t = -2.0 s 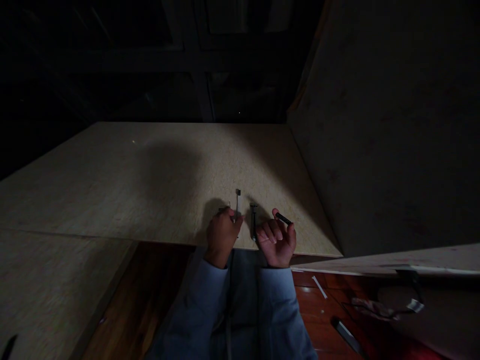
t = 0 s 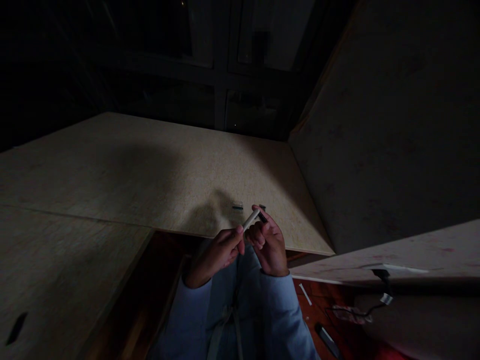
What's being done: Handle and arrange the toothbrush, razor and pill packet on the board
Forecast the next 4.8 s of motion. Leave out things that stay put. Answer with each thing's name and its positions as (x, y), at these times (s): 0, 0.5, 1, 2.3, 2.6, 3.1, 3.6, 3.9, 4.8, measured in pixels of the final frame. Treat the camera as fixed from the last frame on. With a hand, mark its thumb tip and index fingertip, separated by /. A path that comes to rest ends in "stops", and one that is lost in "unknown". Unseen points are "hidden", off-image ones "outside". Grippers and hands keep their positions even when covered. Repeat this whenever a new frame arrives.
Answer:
white toothbrush: (247, 224) (250, 222) (250, 217) (248, 212) (243, 214) (236, 212) (233, 213) (238, 214) (258, 218)
dark razor cartridge with green strip: (263, 217) (264, 218) (264, 218) (267, 218) (259, 220) (251, 220) (246, 225) (248, 229) (269, 221)
left hand: (243, 225)/(241, 251) (247, 225)/(238, 248) (245, 220)/(248, 234) (246, 217)/(248, 228) (256, 220)/(250, 229) (248, 216)/(238, 234) (242, 212)/(237, 230) (246, 214)/(242, 230) (254, 221)/(259, 233)
right hand: (264, 223)/(254, 208) (264, 223)/(254, 210) (270, 226)/(258, 213) (271, 224)/(261, 212) (255, 227)/(256, 212) (248, 230)/(251, 215) (250, 232)/(250, 225) (247, 240)/(249, 219) (269, 231)/(270, 214)

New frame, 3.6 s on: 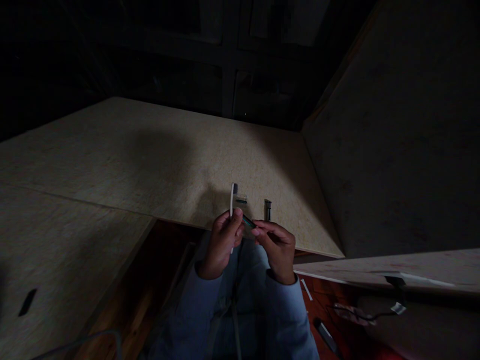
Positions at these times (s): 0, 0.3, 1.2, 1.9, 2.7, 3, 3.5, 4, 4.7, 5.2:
white toothbrush: (232, 211) (237, 212) (259, 218) (259, 220) (258, 220) (264, 228) (259, 219) (262, 225) (261, 231) (242, 213)
dark razor cartridge with green strip: (248, 222) (250, 226) (274, 220) (276, 220) (273, 220) (278, 217) (277, 218) (278, 219) (275, 220) (271, 218)
left hand: (244, 208)/(238, 226) (248, 210)/(244, 227) (256, 219)/(262, 231) (257, 221)/(258, 237) (257, 220)/(256, 236) (263, 228)/(255, 247) (258, 219)/(256, 236) (263, 225)/(259, 241) (260, 231)/(256, 248) (245, 219)/(246, 218)
right hand: (252, 229)/(253, 222) (248, 238)/(251, 216) (273, 230)/(275, 211) (276, 227)/(273, 210) (274, 229)/(272, 211) (281, 227)/(273, 209) (283, 225)/(273, 208) (283, 224)/(272, 208) (271, 228)/(273, 213) (267, 226)/(270, 211)

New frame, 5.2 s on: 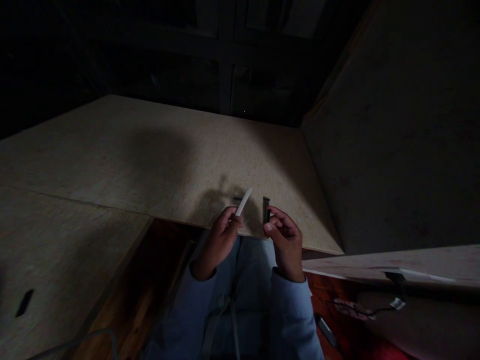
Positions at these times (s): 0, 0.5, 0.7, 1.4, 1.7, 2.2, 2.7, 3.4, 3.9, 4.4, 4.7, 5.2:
white toothbrush: (239, 211) (247, 212) (250, 213) (313, 208) (320, 211) (320, 209) (324, 213) (320, 211) (318, 211) (314, 221) stops
dark razor cartridge with green strip: (269, 216) (276, 212) (280, 213) (322, 219) (332, 224) hidden hidden hidden hidden (325, 219) stops
left hand: (242, 217)/(243, 215) (246, 218)/(249, 212) (248, 218)/(251, 214) (303, 214)/(303, 210) (309, 218)/(307, 215) (312, 217)/(309, 210) (313, 225)/(314, 224) (315, 223)/(313, 221) (317, 226)/(316, 216) (305, 230)/(311, 219) (287, 224)/(293, 216) (239, 206)/(232, 190)
right hand: (264, 224)/(268, 208) (274, 218)/(277, 204) (277, 218)/(280, 204) (323, 224)/(322, 216) (332, 226)/(330, 218) (322, 226)/(316, 222) (324, 224)/(317, 220) (327, 223)/(320, 222) (326, 222)/(320, 222) (314, 228)/(312, 221) (317, 227)/(314, 222) (279, 222)/(280, 216)

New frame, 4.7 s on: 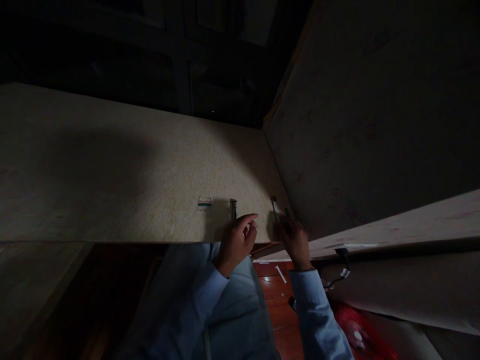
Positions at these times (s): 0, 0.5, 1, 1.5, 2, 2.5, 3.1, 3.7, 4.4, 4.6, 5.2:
black and silver razor handle: (233, 211) (233, 211) (234, 211) (235, 213) (237, 213) (238, 214) (231, 208) (229, 215) (235, 219) (239, 217) (230, 221)
dark razor cartridge with green strip: (205, 204) (205, 204) (205, 204) (205, 204) (207, 205) (201, 198) (203, 205) (213, 209) (217, 216) stops
left hand: (253, 226)/(258, 217) (205, 214)/(196, 197) (204, 209)/(205, 200) (204, 207)/(210, 208) (205, 204)/(208, 209) (201, 199)/(200, 201) (201, 205)/(202, 208) (211, 212)/(211, 212) (213, 216)/(220, 214) (214, 213)/(220, 210) (220, 222)/(220, 210)
right hand: (281, 223)/(279, 219) (246, 225)/(247, 218) (232, 216)/(234, 214) (233, 218)/(235, 215) (236, 218)/(237, 213) (237, 220)/(236, 216) (228, 214)/(225, 212) (217, 214)/(217, 217) (223, 217)/(221, 218) (226, 215)/(224, 214) (219, 221)/(214, 218)

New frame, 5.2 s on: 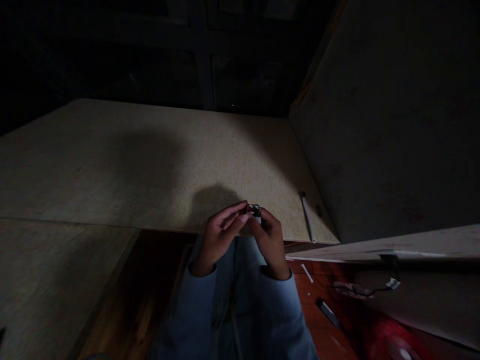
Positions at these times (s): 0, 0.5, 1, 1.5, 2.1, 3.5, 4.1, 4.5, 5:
black and silver razor handle: (257, 216) (256, 217) (247, 212) (250, 214) (250, 216) (249, 220) (251, 217) stops
dark razor cartridge with green strip: (248, 209) (240, 206) (233, 203) (241, 208) (242, 211) (242, 217) (244, 212) stops
left hand: (248, 216)/(247, 204) (240, 213)/(240, 201) (231, 209)/(237, 195) (242, 218)/(241, 197) (242, 222)/(242, 199) (245, 226)/(246, 206) (246, 222)/(247, 201) (246, 220)/(244, 202) (248, 218)/(246, 201)
right hand: (246, 215)/(242, 212) (245, 217)/(240, 211) (248, 216)/(241, 214) (249, 218)/(244, 213) (249, 221)/(243, 214) (247, 226)/(240, 220) (250, 222)/(242, 215) stops

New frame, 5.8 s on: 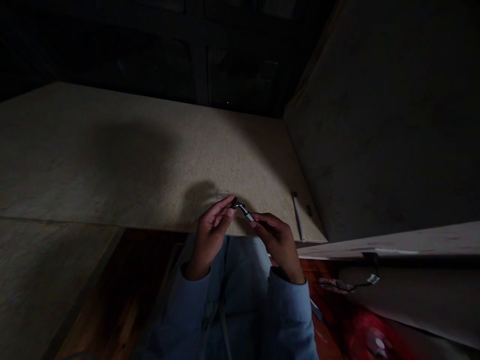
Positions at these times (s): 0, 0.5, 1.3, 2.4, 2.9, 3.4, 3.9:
black and silver razor handle: (248, 215) (286, 205) (283, 209) stops
dark razor cartridge with green strip: (235, 202) (280, 193) stops
left hand: (234, 210)/(233, 197) (229, 208)/(227, 202) (222, 205)/(220, 184) (309, 199)/(306, 192) (289, 180)/(291, 176) (210, 194)/(214, 192) (208, 198)/(213, 195)
right hand: (252, 223)/(249, 216) (286, 206)/(284, 207) (279, 223)/(274, 220) (262, 234)/(256, 232) (261, 233)/(254, 228) (254, 213)/(249, 211) (253, 218)/(250, 214)

